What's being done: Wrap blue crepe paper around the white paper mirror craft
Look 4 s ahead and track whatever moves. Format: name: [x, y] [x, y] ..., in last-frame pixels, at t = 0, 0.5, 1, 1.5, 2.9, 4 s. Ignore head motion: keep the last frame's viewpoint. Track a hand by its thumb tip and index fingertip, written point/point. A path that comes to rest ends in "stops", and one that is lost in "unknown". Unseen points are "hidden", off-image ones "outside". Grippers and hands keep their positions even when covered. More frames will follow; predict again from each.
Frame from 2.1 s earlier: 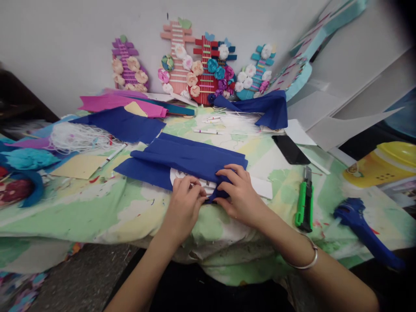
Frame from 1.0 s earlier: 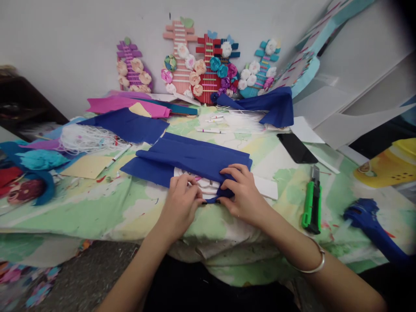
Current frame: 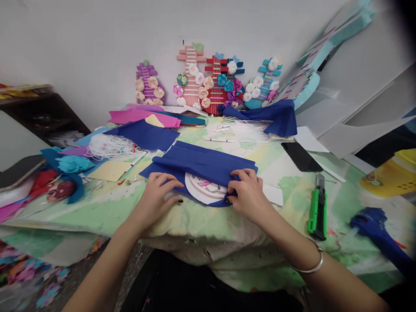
white paper mirror craft: [208, 189] [209, 189] [212, 189] [224, 190] [223, 191] [216, 190]
left hand: [180, 194]/[183, 188] [189, 187]/[190, 190] [198, 187]/[195, 192] [207, 192]/[206, 195] [208, 189]/[208, 191] [203, 208]/[204, 199]
right hand: [231, 197]/[230, 196] [232, 196]/[229, 196] [237, 193]/[234, 193] [245, 189]/[238, 194] [251, 178]/[244, 174] [242, 154]/[236, 155]

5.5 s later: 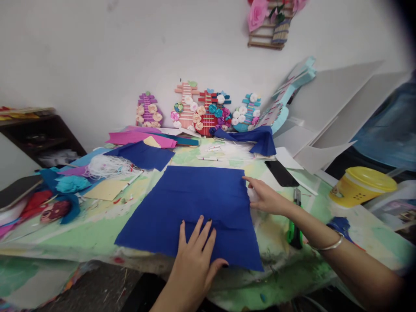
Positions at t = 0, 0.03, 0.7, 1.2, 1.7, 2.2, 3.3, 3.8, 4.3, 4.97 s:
blue crepe paper sheet: [195, 208] [196, 206] [168, 143] [225, 184] [214, 183] [226, 196] [216, 183] [216, 189] [215, 188] [220, 188]
white paper mirror craft: [251, 193] [252, 193] [211, 208] [172, 222] [166, 213] [163, 215] [163, 210] [162, 203] [162, 199] [163, 196]
left hand: [220, 257]/[219, 232] [216, 253]/[218, 232] [168, 162]/[167, 155] [231, 184]/[223, 184] [229, 209]/[226, 211] [211, 218]/[218, 213] [200, 212]/[199, 213] [194, 208]/[194, 207] [191, 201]/[191, 201] [190, 204]/[190, 200]
right hand: [252, 203]/[242, 179] [252, 202]/[243, 178] [204, 198]/[210, 179] [179, 218]/[185, 205] [240, 217]/[228, 192] [240, 235]/[226, 235] [214, 205]/[217, 206] [239, 195]/[241, 198] [233, 188]/[237, 191] [323, 227]/[331, 226]

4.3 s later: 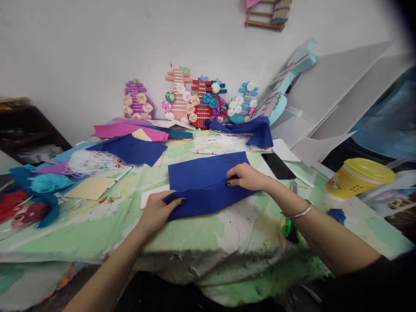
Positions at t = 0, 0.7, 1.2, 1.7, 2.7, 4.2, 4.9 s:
blue hot glue gun: [337, 217] [336, 224] [337, 226] [298, 207] [216, 166] [230, 189] [235, 196]
left hand: [184, 198]/[184, 198] [182, 201]/[183, 197] [181, 202]/[183, 194] [180, 200]/[182, 194] [204, 203]/[201, 193] [217, 222]/[223, 221] [215, 221]/[223, 218]
right hand: [229, 183]/[233, 186] [320, 221]/[328, 219] [334, 235]/[345, 243] unknown

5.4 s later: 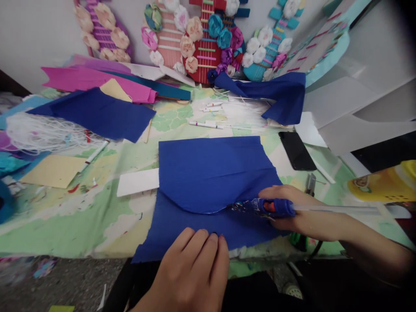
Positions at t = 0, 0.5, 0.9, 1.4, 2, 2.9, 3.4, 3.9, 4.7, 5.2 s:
blue crepe paper sheet: [208, 187] [207, 188] [205, 183] [204, 186] [205, 188] [204, 189] [200, 180] [207, 188] [205, 182] [216, 178]
blue hot glue gun: [265, 208] [276, 198] [223, 201] [239, 206] [232, 209] [251, 214] [209, 198] [268, 194] [235, 183] [315, 179]
left hand: [216, 262]/[226, 246] [215, 261]/[227, 245] [216, 260]/[227, 244] [213, 259]/[225, 242] [213, 270]/[227, 248] [213, 272]/[226, 246] [212, 267]/[226, 247] [213, 264]/[227, 243] [215, 261]/[228, 242] [213, 220]/[223, 210]
right hand: [276, 220]/[280, 219] [279, 212]/[282, 209] [231, 215]/[240, 213] [249, 219]/[255, 219] [243, 223]/[247, 223] [256, 226]/[263, 227] [221, 209]/[226, 209] [270, 208]/[274, 208] [240, 197]/[248, 199] [293, 191]/[291, 185]

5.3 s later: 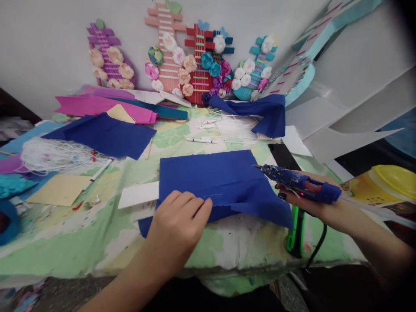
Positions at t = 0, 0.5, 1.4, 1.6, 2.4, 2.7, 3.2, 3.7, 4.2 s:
blue hot glue gun: [302, 185] [259, 200] [259, 169] [260, 168] [261, 165] [265, 162] [319, 202] [345, 234] [331, 214]
left hand: [206, 207]/[213, 205] [204, 189]/[203, 192] [199, 191]/[197, 194] [200, 190]/[198, 190] [191, 194]/[215, 193] [185, 192]/[210, 187] [233, 252]/[226, 204] [175, 224]/[186, 210] [157, 237]/[161, 220]
right hand: [282, 197]/[280, 187] [257, 208]/[255, 197] [259, 180]/[261, 179] [259, 179]/[262, 178] [261, 174]/[262, 175] [264, 172]/[263, 172] [310, 206]/[314, 203] [349, 242]/[345, 233] [335, 222]/[329, 211]

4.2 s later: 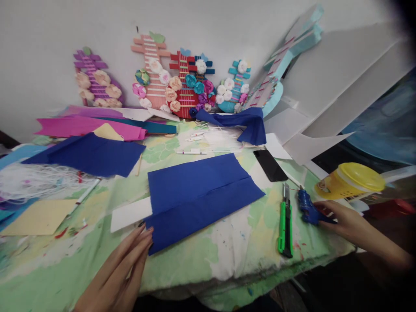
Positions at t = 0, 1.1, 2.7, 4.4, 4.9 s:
blue crepe paper sheet: [202, 194] [201, 193] [202, 190] [178, 132] [191, 149]
white paper mirror craft: [131, 214] [130, 212] [130, 207] [166, 211] [194, 211]
left hand: [150, 254]/[154, 236] [147, 229]/[146, 233] [206, 239]/[193, 206] [144, 141]/[146, 138] [164, 161]/[168, 157]
right hand: [318, 217]/[312, 208] [240, 181]/[244, 171] [207, 232]/[203, 202] [312, 186]/[304, 157] [215, 169]/[214, 165]

